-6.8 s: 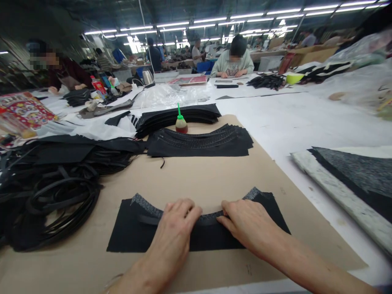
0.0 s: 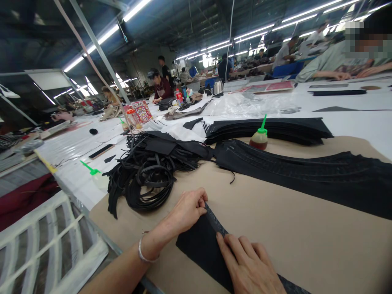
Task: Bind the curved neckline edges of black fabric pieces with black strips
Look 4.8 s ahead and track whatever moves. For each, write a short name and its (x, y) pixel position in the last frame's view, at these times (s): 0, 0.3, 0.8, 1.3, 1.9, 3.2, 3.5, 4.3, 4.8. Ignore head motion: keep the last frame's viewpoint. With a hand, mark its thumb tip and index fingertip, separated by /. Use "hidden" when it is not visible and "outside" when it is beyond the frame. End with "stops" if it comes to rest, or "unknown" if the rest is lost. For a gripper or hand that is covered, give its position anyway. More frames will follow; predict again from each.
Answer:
curved black fabric piece: (248, 278) (246, 276) (246, 277) (246, 278) (243, 274) (240, 274) (239, 274) (236, 276) (243, 279)
left hand: (204, 211)/(208, 204) (204, 209)/(205, 205) (197, 210)/(207, 208) (203, 210)/(209, 211) (203, 208)/(206, 212) (187, 217)/(202, 217) (190, 221)/(203, 217) (190, 225)/(202, 217) (190, 225)/(203, 218)
right hand: (230, 256)/(218, 235) (230, 257)/(218, 236) (234, 254)/(217, 234) (216, 224)/(214, 219) (218, 225)/(207, 222) (219, 228)/(203, 213) (217, 226)/(201, 211) (213, 225)/(198, 206) (214, 225)/(208, 200)

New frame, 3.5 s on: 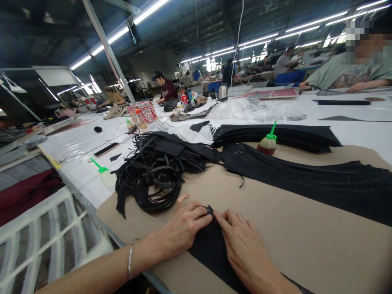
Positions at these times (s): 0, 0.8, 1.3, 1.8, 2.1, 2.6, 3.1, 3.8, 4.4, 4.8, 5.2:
curved black fabric piece: (254, 279) (251, 281) (260, 284) outside outside outside outside outside outside outside outside
left hand: (202, 223)/(215, 219) (201, 228)/(214, 220) (203, 228)/(215, 221) (221, 229)/(235, 232) (221, 228)/(235, 238) (218, 230)/(237, 240) (226, 241)/(245, 247) (244, 262)/(265, 262) (253, 272)/(278, 267) (253, 277)/(284, 274) outside
right hand: (228, 229)/(212, 214) (225, 229)/(209, 209) (227, 228)/(219, 203) (241, 246)/(235, 241) (246, 249)/(238, 245) (251, 250)/(239, 247) (266, 263)/(252, 263) (272, 270)/(260, 273) (298, 292)/outside outside outside

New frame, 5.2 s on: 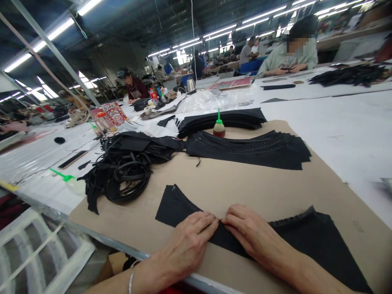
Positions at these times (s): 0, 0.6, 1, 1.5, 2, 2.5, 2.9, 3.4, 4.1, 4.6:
curved black fabric piece: (245, 242) (230, 247) (228, 249) (223, 249) (224, 255) (225, 258) (225, 255) stops
left hand: (205, 235)/(222, 222) (209, 225)/(220, 226) (206, 236)/(223, 228) (210, 232)/(225, 229) (223, 240)/(238, 244) (230, 246)/(246, 255) (234, 261)/(251, 251) (240, 262)/(259, 257) (260, 267)/(279, 255) (274, 277)/(288, 266)
right hand: (226, 226)/(223, 232) (224, 228)/(218, 233) (234, 235)/(230, 243) (237, 244)/(235, 241) (251, 252)/(247, 247) (258, 254)/(254, 263) (263, 261)/(259, 270) (278, 268)/(272, 275) (280, 268)/(278, 271) (299, 277)/(296, 280)

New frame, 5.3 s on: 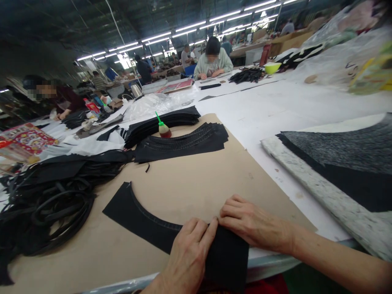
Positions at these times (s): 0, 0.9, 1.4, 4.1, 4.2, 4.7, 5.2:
curved black fabric piece: (170, 240) (170, 240) (171, 241) (201, 180) (192, 160) (181, 151) (181, 151)
curved black fabric piece: (346, 170) (346, 170) (346, 170) (346, 170) (346, 170) (346, 170) outside
left hand: (204, 238)/(218, 220) (211, 237)/(225, 224) (214, 237)/(229, 222) (124, 165)/(122, 165) (130, 150)/(123, 146) (172, 161)/(177, 158) (257, 163)/(278, 157)
right hand: (225, 225)/(223, 230) (237, 222)/(229, 225) (252, 218)/(231, 216) (230, 149)/(229, 149) (220, 132)/(217, 133) (246, 150)/(238, 150) (376, 180)/(353, 170)

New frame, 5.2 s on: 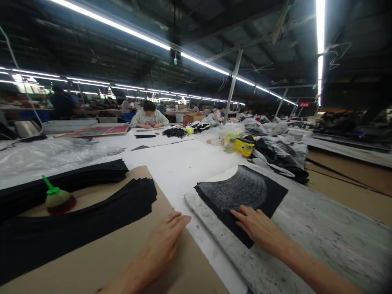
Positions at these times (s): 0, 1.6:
curved black fabric piece: (254, 214) outside
left hand: (176, 231)/(191, 219) (241, 214)/(240, 212)
right hand: (242, 220)/(233, 214) (369, 179)/(363, 180)

